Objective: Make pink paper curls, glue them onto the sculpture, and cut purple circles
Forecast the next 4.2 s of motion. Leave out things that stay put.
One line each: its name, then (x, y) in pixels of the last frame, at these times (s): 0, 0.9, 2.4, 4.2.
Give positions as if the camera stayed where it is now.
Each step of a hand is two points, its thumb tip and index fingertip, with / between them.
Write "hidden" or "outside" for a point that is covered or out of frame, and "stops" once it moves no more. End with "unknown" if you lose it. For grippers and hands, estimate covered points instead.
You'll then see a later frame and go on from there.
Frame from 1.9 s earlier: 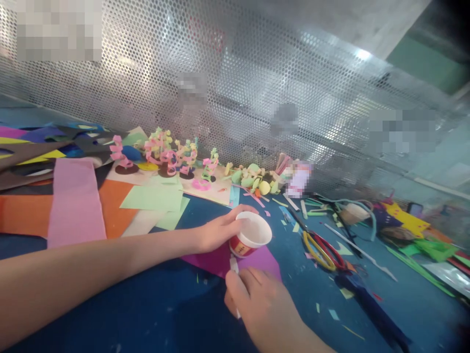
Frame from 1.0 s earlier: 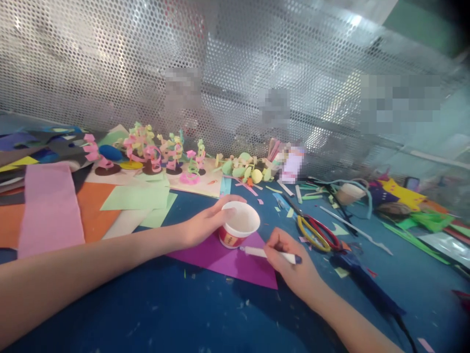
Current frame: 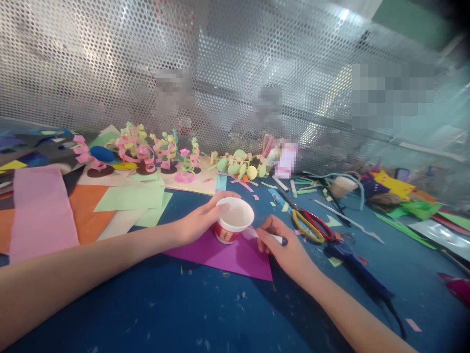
white marker pen: (267, 236) (275, 228) hidden hidden
right hand: (258, 229)/(265, 237) (270, 219)/(280, 234) (213, 195)/(209, 204) (211, 189)/(214, 196)

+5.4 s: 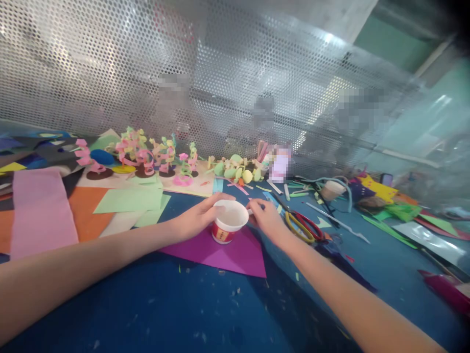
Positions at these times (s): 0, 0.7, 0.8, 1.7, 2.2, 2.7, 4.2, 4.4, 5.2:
red and white paper cup: (229, 222) (231, 220) (231, 220) (208, 198) (243, 236) (255, 239) (257, 244) stops
white marker pen: (253, 208) (261, 233) (261, 233) (272, 217) (276, 211) (272, 218) (334, 194) (332, 292) (233, 286)
left hand: (225, 206)/(234, 202) (229, 205)/(235, 197) (228, 205)/(235, 197) (198, 162)/(214, 182) (250, 218)/(250, 210) (273, 252)/(264, 216) (272, 259)/(271, 224) stops
right hand: (250, 205)/(248, 214) (265, 221)/(267, 237) (265, 222)/(267, 238) (280, 209)/(282, 221) (281, 205)/(272, 206) (263, 232)/(267, 218) (342, 192)/(334, 195) (354, 294)/(326, 286) (228, 284)/(225, 276)

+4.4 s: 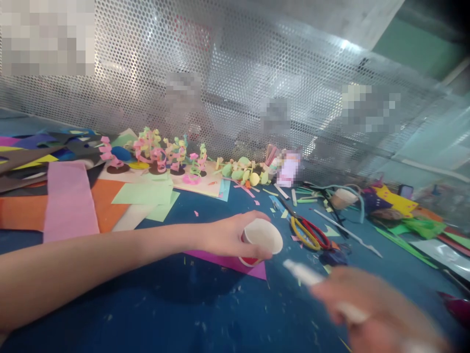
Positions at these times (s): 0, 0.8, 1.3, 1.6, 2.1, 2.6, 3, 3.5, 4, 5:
white marker pen: (330, 292) (234, 281) (233, 283) (234, 282) (229, 279) (229, 278) (232, 282) (258, 303) (293, 286) (298, 252)
right hand: (352, 294)/(325, 286) (229, 278)/(227, 271) (227, 282)/(225, 272) (228, 279)/(226, 270) (229, 278)/(224, 269) (226, 277)/(224, 271) (229, 282)/(225, 273) (253, 305)/(247, 299) (285, 279)/(273, 283) (287, 241)/(274, 249)

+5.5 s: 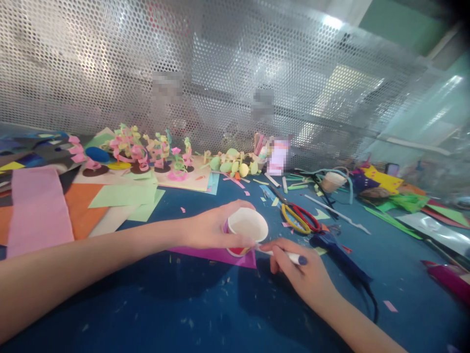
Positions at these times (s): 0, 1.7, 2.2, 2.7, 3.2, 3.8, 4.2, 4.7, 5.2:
red and white paper cup: (245, 230) (241, 233) (246, 234) (247, 233) (247, 233) (247, 232) (249, 232) (255, 234) (254, 233)
white marker pen: (284, 255) hidden hidden hidden hidden hidden hidden (274, 218) (279, 234)
right hand: (273, 247)/(263, 253) (225, 200)/(225, 208) (220, 202)/(214, 197) (220, 210)/(212, 210) unknown

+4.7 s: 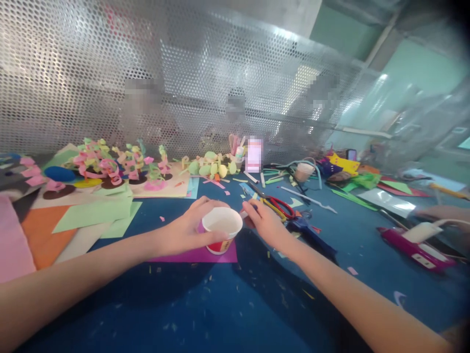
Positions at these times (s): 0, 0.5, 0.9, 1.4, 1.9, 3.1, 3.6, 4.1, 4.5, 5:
red and white paper cup: (221, 229) (220, 229) (220, 229) (220, 228) (188, 173) (227, 168) (242, 169) (238, 169) stops
white marker pen: (248, 213) (252, 226) (250, 231) (262, 216) (257, 198) (250, 209) (256, 205) (258, 208) (252, 204) (248, 206)
left hand: (230, 236)/(236, 214) (227, 234)/(232, 211) (227, 235)/(232, 212) (227, 228)/(231, 208) (174, 166)/(180, 174) (225, 170)/(222, 154) (245, 167)/(244, 160) unknown
right hand: (244, 203)/(248, 218) (253, 213)/(259, 230) (254, 217)/(258, 232) (274, 201)/(272, 219) (263, 200)/(261, 199) (252, 214)/(245, 206) (259, 210)/(251, 200) (262, 210)/(252, 201) (259, 210)/(249, 203) (256, 213)/(247, 205)

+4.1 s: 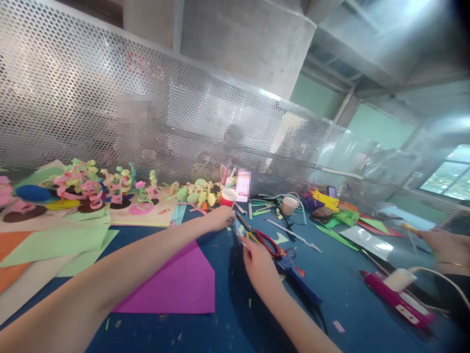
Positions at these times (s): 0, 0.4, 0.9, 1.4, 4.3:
white marker pen: (244, 245) (238, 241) (234, 242) (230, 240) (219, 227)
purple paper sheet: (180, 283) (180, 283) (180, 283) (180, 283) (157, 291)
scissors with red and yellow handles: (257, 238) (257, 238) (257, 238) (257, 238) (214, 257)
right hand: (247, 247)/(239, 236) (245, 248)/(235, 238) (241, 251)/(232, 241) (238, 248)/(232, 236) (207, 263)/(214, 255)

